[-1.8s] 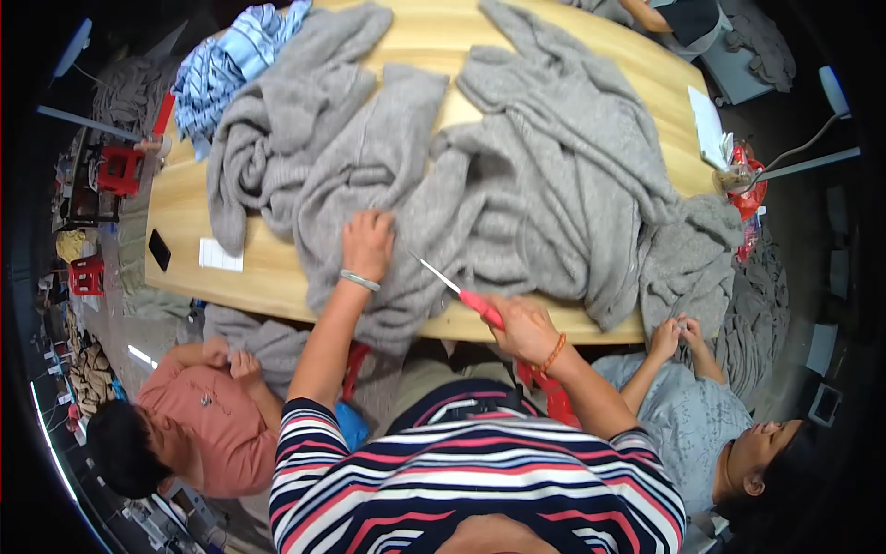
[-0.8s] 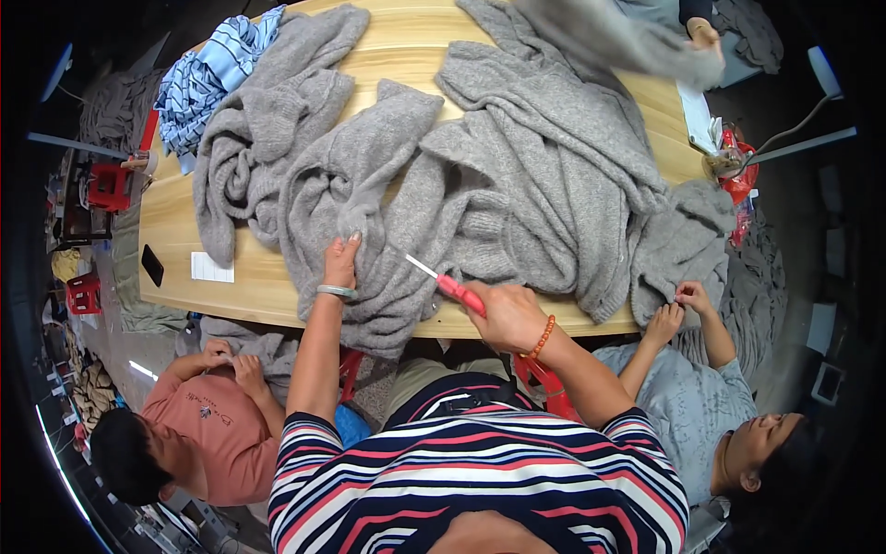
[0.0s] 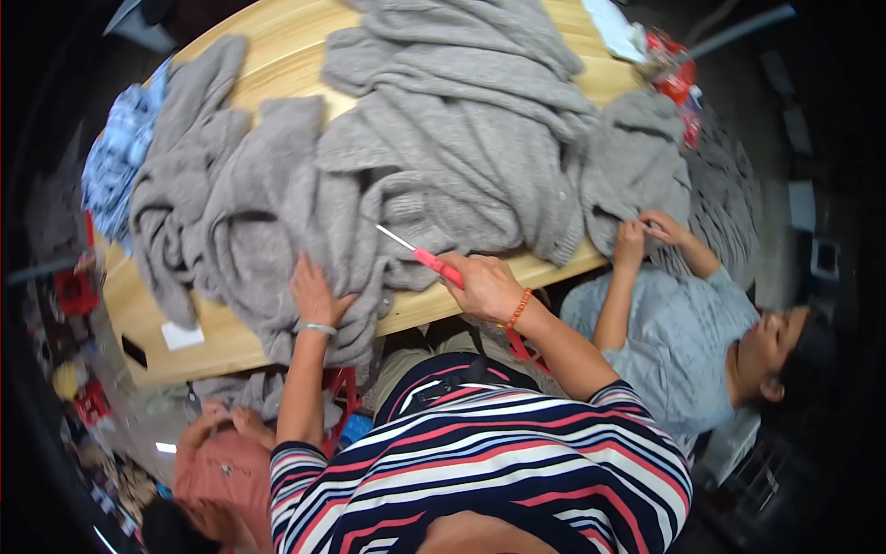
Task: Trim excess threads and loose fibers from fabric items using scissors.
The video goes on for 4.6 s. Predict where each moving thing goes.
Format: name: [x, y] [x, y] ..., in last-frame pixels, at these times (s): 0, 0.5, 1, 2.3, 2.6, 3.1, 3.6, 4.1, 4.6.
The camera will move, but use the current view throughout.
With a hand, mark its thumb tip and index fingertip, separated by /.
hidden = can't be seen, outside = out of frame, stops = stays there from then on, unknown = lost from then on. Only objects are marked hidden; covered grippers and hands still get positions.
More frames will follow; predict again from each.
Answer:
red-handled scissors: [426, 259] [517, 249] [562, 287] [540, 276] [518, 283] [498, 287] [494, 282] [491, 281] [482, 260]
gray knit cardigan: [284, 229] [216, 213] [231, 224] stops
gray knit cardigan: [450, 76] [450, 76] [462, 62] [406, 156] [397, 151] [398, 148] [395, 153] [394, 153] [395, 146]
left hand: [346, 295]/[312, 262] [167, 234]/[134, 217] [533, 131]/[547, 83] [401, 174]/[389, 148] [444, 230]/[454, 204] [436, 197]/[426, 189] [410, 188]/[407, 186] [411, 189]/[405, 183] [396, 153]/[395, 154]
right hand: [444, 280]/[442, 267] [517, 276]/[522, 260] [555, 310]/[563, 292] [538, 296]/[542, 277] [524, 309]/[528, 293] [510, 311]/[509, 291] [508, 304]/[508, 290] [506, 307]/[506, 288] [499, 289]/[501, 272]

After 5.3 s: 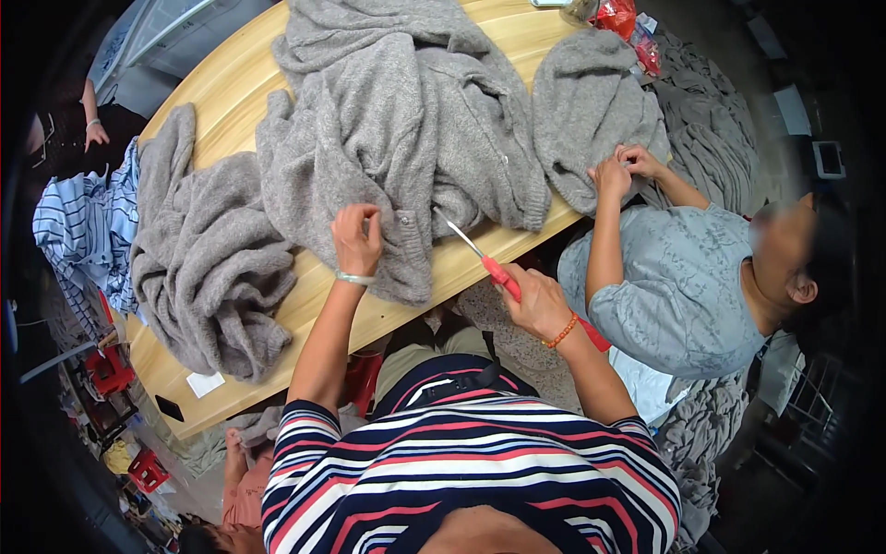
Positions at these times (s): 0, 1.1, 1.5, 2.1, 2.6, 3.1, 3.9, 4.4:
red-handled scissors: [491, 266] [494, 260] [494, 272] [438, 272] [465, 239] [429, 268] [432, 259] [419, 228]
gray knit cardigan: [353, 163] [289, 207] [295, 187] [301, 184] [246, 181] [262, 186] [265, 179] [258, 190]
left hand: [386, 225]/[380, 213] [373, 263]/[373, 234] [352, 202]/[342, 198] [347, 212]/[348, 196] [268, 244]/[268, 221] [324, 249]/[318, 228] [341, 214]/[332, 204] [324, 164]/[322, 167]
right hand: [501, 289]/[500, 271] [506, 285]/[505, 266] [506, 296]/[506, 275] [463, 288]/[462, 273] [477, 265]/[472, 246] [450, 285]/[444, 268] [453, 276]/[451, 264] [436, 251]/[436, 235]

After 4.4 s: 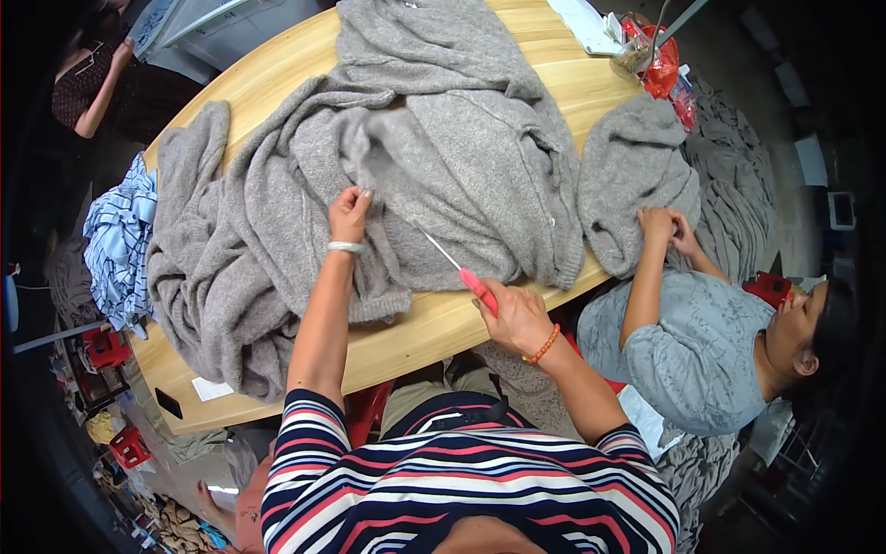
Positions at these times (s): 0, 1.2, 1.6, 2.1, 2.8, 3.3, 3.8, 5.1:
red-handled scissors: [468, 278] [483, 295] [476, 281] [539, 282] [597, 322] [592, 284] [551, 292] [498, 299]
gray knit cardigan: [302, 208] [307, 185] [181, 252] [296, 305] stops
gray knit cardigan: [485, 187] [485, 187] [485, 187] [485, 187] [470, 180] [446, 188] [456, 194] [457, 185]
left hand: [373, 192]/[370, 194] [306, 201]/[304, 198] [108, 305]/[102, 301] [368, 227]/[363, 194] [536, 159]/[541, 154] [364, 250]/[363, 223] [395, 235]/[367, 220] [422, 235]/[421, 220]
right hand: [481, 304]/[483, 287] [489, 321]/[488, 303] [486, 307]/[489, 289] [537, 308]/[544, 287] [592, 342]/[598, 325] [589, 306]/[592, 288] [553, 311]/[553, 287] [517, 321]/[512, 297]

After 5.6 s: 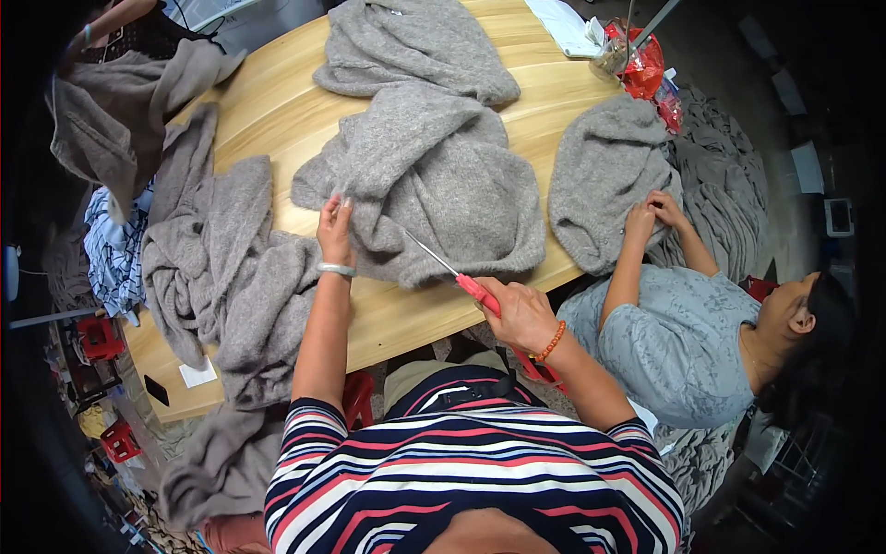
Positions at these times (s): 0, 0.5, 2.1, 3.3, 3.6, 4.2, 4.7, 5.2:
red-handled scissors: [450, 274] [438, 265] [443, 285] [441, 291] [444, 290] [457, 289] [523, 275] [546, 267]
gray knit cardigan: [429, 180] [426, 181] [426, 182] [425, 182] [426, 183] [425, 185] [420, 186] [355, 145]
left hand: [347, 207]/[343, 198] [355, 208]/[362, 205] [368, 224]/[373, 223] [365, 226]/[374, 220] [366, 225]/[374, 219] [367, 220]/[375, 213] [464, 273]/[480, 244] [194, 183]/[189, 162]

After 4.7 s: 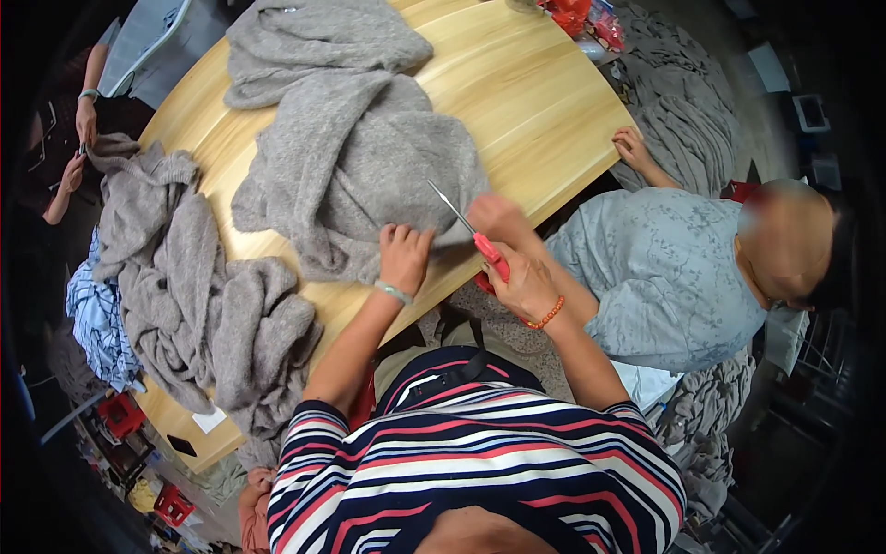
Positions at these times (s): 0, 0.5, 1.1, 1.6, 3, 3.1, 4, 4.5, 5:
red-handled scissors: [482, 242] [501, 231] [443, 302] [415, 239] [430, 243] [430, 242] [413, 253] [353, 269] [361, 281]
gray knit cardigan: [360, 173] [279, 158] [330, 162] [318, 157] [333, 159] [334, 161] [339, 163] [333, 159] [330, 150]
left hand: [423, 253]/[430, 219] [129, 262]/[118, 244] [265, 191]/[263, 192] [318, 176]/[315, 165] [352, 230]/[355, 235] [334, 224]/[340, 228] [270, 216]/[276, 218] [291, 218]/[294, 222] [238, 218]/[236, 220]
right hand: [488, 267]/[485, 245] [499, 262]/[497, 237] [455, 327]/[442, 298] [430, 270]/[422, 238] [447, 263]/[443, 239] [447, 263]/[443, 239] [424, 273]/[419, 247] [372, 285]/[377, 271] [389, 296]/[387, 282]

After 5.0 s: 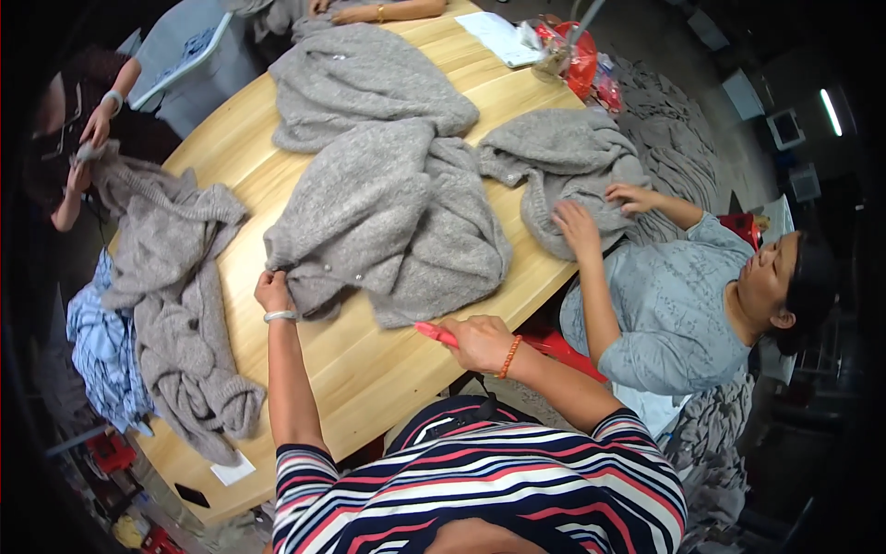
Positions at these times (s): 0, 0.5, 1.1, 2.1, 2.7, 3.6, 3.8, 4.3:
red-handled scissors: [426, 330] [515, 247] [591, 171] [489, 256] [464, 265] [492, 210] [461, 231] [488, 283]
gray knit cardigan: [374, 208] [462, 98] [592, 124] [539, 149] stops
gray knit cardigan: [457, 256] [457, 256] [457, 256] [357, 269] [356, 272] [375, 265] [372, 269] [367, 271]
left hand: [284, 264]/[283, 266] [543, 75]/[540, 60] [504, 129]/[501, 131] [335, 257]/[320, 238] [312, 249]/[301, 227] [287, 248]/[285, 241] [371, 259]/[364, 238] [447, 288]/[441, 263]
right hand: [454, 342]/[450, 330] [456, 207]/[449, 198] [584, 175]/[592, 184] [507, 283]/[504, 253] [469, 288]/[471, 271] [490, 241]/[482, 231] [468, 250]/[469, 243] [497, 298]/[498, 286]

